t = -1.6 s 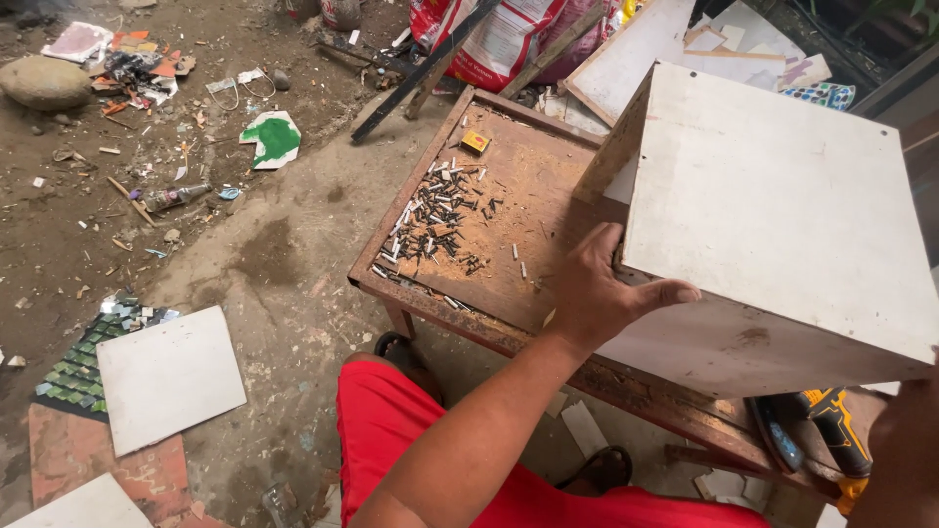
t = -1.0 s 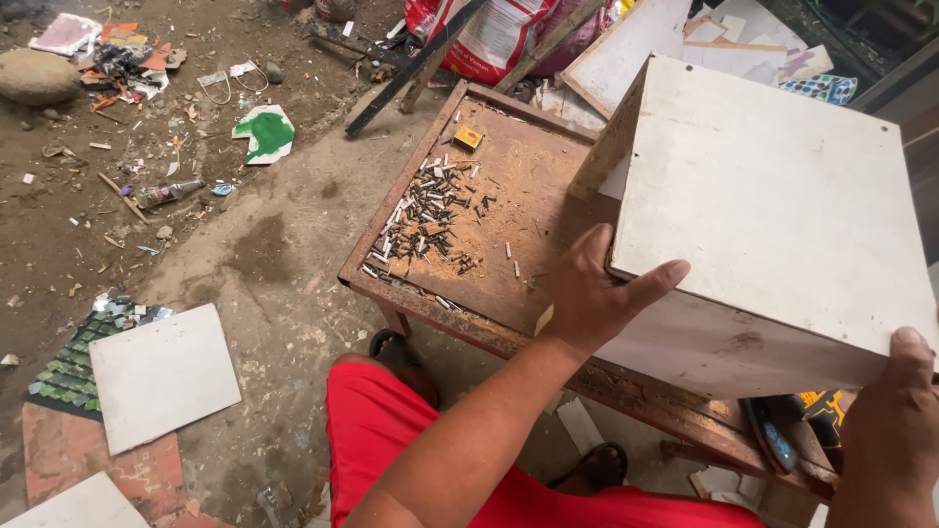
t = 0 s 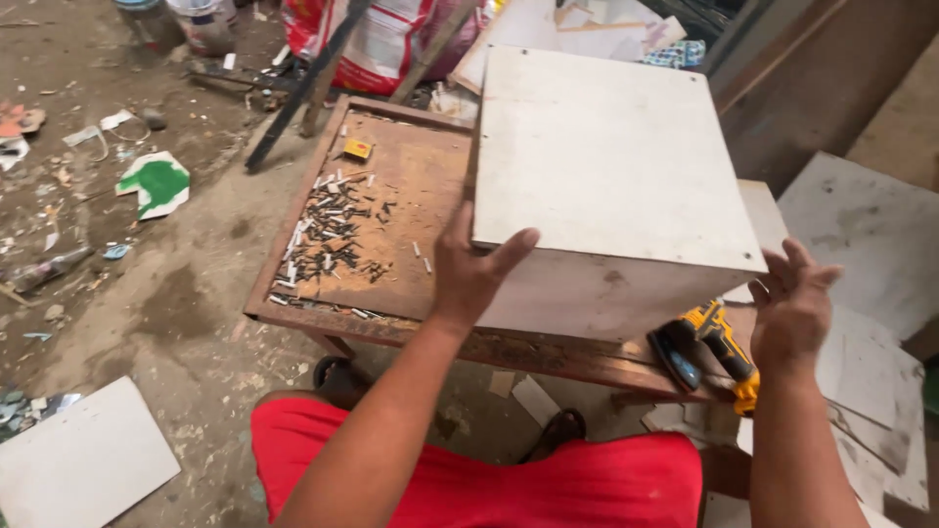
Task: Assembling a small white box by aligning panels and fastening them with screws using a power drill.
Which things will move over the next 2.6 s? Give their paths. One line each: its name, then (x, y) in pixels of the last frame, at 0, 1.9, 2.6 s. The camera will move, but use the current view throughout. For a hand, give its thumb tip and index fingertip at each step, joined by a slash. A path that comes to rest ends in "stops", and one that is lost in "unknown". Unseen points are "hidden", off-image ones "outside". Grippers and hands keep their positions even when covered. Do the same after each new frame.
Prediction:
white wooden box: (605, 191) (576, 190) (576, 190)
yellow and black cordless drill: (722, 346) (762, 169) (684, 117)
left hand: (530, 237)/(509, 227) (494, 220)/(498, 184) (496, 223)/(498, 149)
right hand: (808, 264)/(777, 242) (707, 223)/(682, 202) (672, 194)/(641, 160)

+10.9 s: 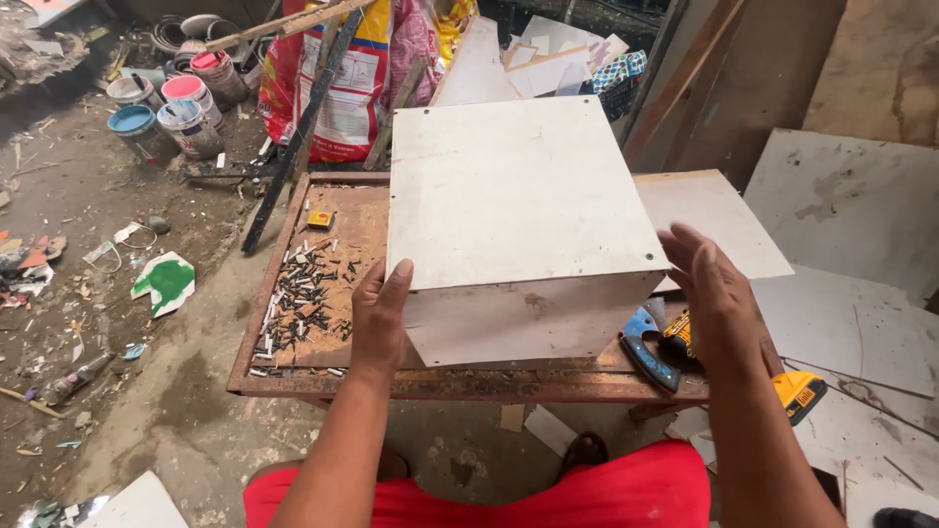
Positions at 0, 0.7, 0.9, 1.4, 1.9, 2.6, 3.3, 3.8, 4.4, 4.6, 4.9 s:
yellow and black cordless drill: (741, 359) (741, 359) (741, 359) (741, 359) (741, 359) (741, 359) (741, 359) (741, 359) (721, 347) (718, 346) (793, 369)
small black screw: hidden hidden hidden hidden hidden hidden hidden hidden (286, 270) (284, 224) (507, 244)
left hand: (396, 267)/(407, 267) (406, 268)/(416, 264) (403, 270)/(417, 270) (404, 271)/(419, 274) (405, 271)/(419, 273) (361, 292)/(410, 284) (322, 318)/(327, 314) (330, 333)/(333, 330) (288, 279)/(290, 271) (294, 238)/(294, 228) (514, 253)/(525, 234)
right hand: (700, 248)/(671, 225) (647, 262)/(658, 219) (653, 266)/(657, 231) (654, 257)/(644, 241) (654, 259)/(644, 243) (659, 265)/(648, 250) (672, 258)/(658, 247) (730, 258)/(713, 226) (708, 368)/(730, 316) (711, 362)/(728, 313) (765, 373)/(775, 351)

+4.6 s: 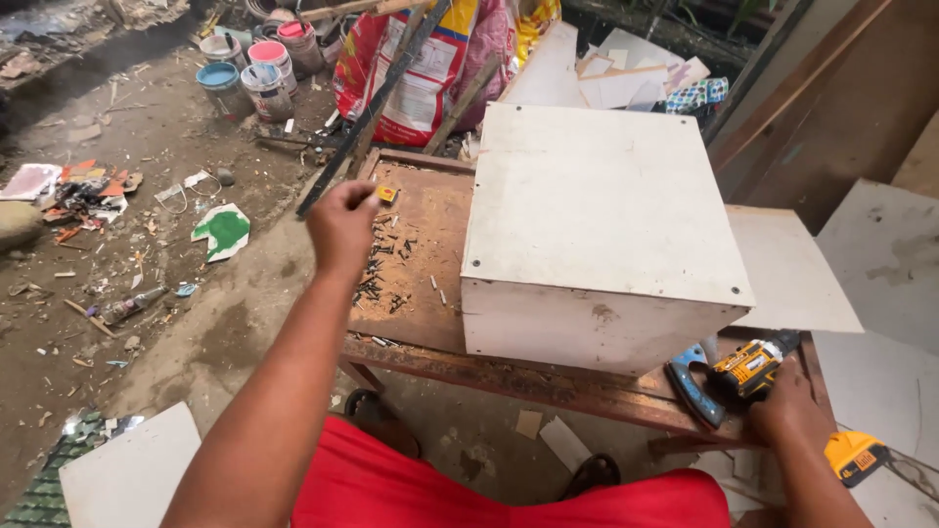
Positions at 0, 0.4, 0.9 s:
yellow and black cordless drill: (781, 389) (871, 424) outside
small black screw: (374, 188) (597, 240) (595, 263)
left hand: (380, 203)/(382, 194) (602, 251)/(619, 233) (600, 263)/(601, 272)
right hand: (767, 404)/(795, 357) (835, 424)/(850, 403) outside

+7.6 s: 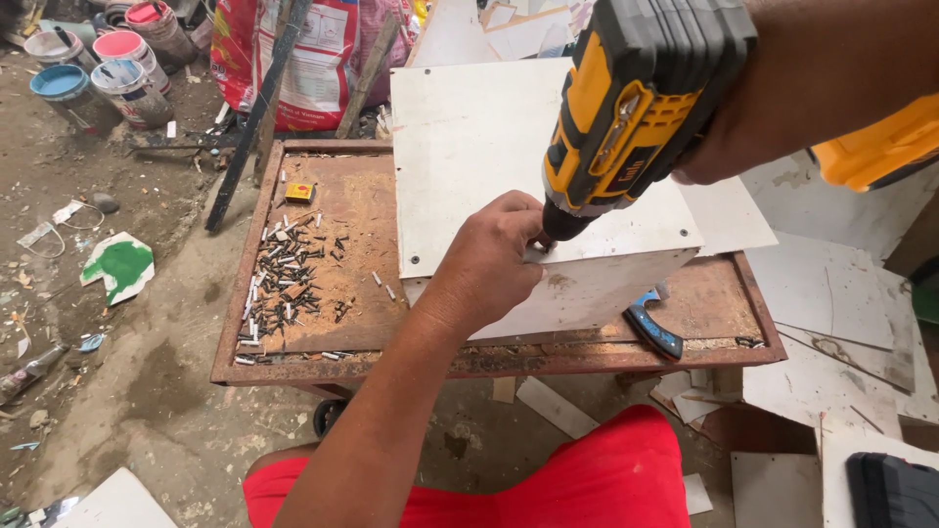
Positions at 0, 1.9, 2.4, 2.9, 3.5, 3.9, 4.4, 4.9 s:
yellow and black cordless drill: hidden hidden hidden (659, 144) (854, 52) (762, 265) (711, 292) (714, 305)
left hand: (527, 263)/(554, 248) (535, 276)/(540, 193) (529, 277)/(538, 192) (528, 279)/(541, 197) (543, 262)/(527, 285) (533, 263)/(554, 257) (409, 353)/(354, 315) (423, 215)/(422, 180)

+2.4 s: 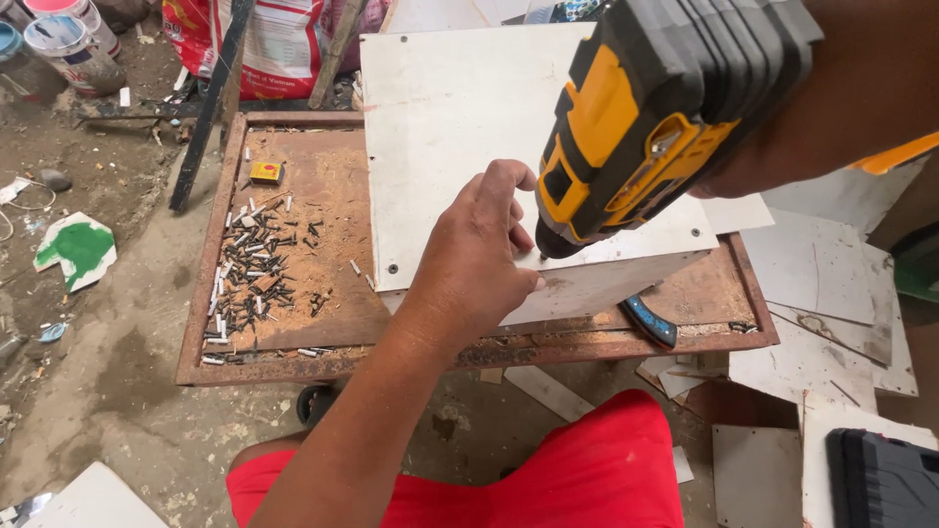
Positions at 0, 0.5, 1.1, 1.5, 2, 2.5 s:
white wooden box: (514, 176) (521, 179) (526, 196) (538, 182) (536, 185) (534, 198)
yellow and black cordless drill: hidden (668, 125) (893, 18) (762, 250) (706, 277) (711, 293)
left hand: (522, 280)/(533, 184) (521, 282)/(536, 190) (537, 262)/(519, 290) (527, 265)/(550, 259) (388, 369)/(323, 327) (400, 209)/(398, 166)

